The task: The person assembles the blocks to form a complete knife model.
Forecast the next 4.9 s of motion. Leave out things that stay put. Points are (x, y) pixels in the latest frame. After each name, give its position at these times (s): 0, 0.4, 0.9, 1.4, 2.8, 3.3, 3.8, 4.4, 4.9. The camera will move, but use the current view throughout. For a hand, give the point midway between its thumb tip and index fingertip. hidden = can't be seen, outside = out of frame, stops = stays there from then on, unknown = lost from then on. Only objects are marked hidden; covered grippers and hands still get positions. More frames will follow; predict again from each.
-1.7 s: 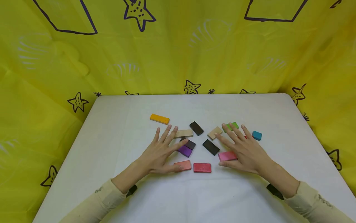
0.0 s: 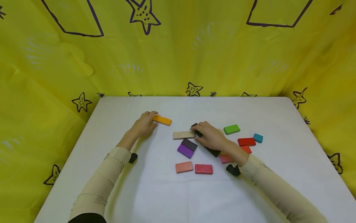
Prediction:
long natural wood block: (184, 135) (184, 135) (183, 135) (183, 135) (185, 127) (185, 118) stops
right hand: (195, 135) (194, 136) (194, 136) (194, 136) (195, 128) (196, 119) (195, 116) stops

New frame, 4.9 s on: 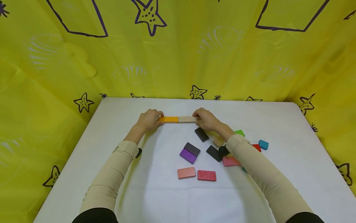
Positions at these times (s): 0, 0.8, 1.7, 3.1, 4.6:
brown-black block: (201, 134) (201, 134) (201, 134) (201, 133) (206, 127)
right hand: (198, 120) (197, 120) (202, 125) (207, 137) (214, 128)

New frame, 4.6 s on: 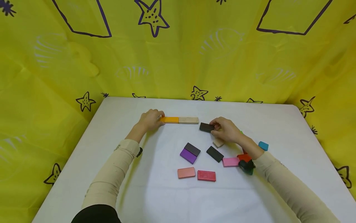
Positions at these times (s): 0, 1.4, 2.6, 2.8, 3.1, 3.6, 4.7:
right hand: (214, 129) (212, 121) (221, 133) (222, 136) (224, 139) stops

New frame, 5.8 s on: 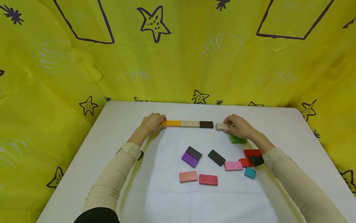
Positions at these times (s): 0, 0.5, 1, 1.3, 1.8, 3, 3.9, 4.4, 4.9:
green block: (239, 139) (239, 139) (239, 139) (239, 139) (239, 139) (239, 139) (239, 137) (237, 129) (236, 126)
right hand: (227, 127) (225, 125) (223, 125) (223, 125) (231, 125) (244, 141) (243, 138) (242, 130) (241, 127)

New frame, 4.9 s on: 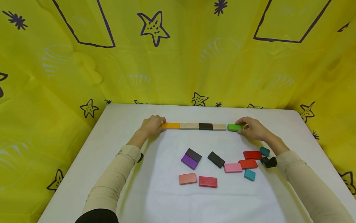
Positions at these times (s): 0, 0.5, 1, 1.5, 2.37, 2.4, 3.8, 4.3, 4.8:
right hand: (240, 128) (238, 127) (237, 128) (238, 127) (236, 133) (236, 134) (202, 155) stops

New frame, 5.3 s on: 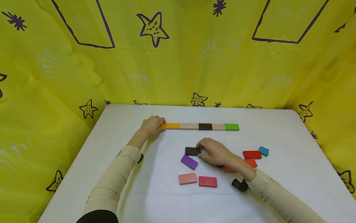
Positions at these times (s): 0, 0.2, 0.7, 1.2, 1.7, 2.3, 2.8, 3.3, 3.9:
dark brown block: (193, 151) (194, 148) (200, 139) (200, 135) (200, 134) stops
right hand: (201, 153) (202, 150) (207, 140) (207, 136) (207, 135) (206, 135) (205, 134) (206, 133) (209, 136)

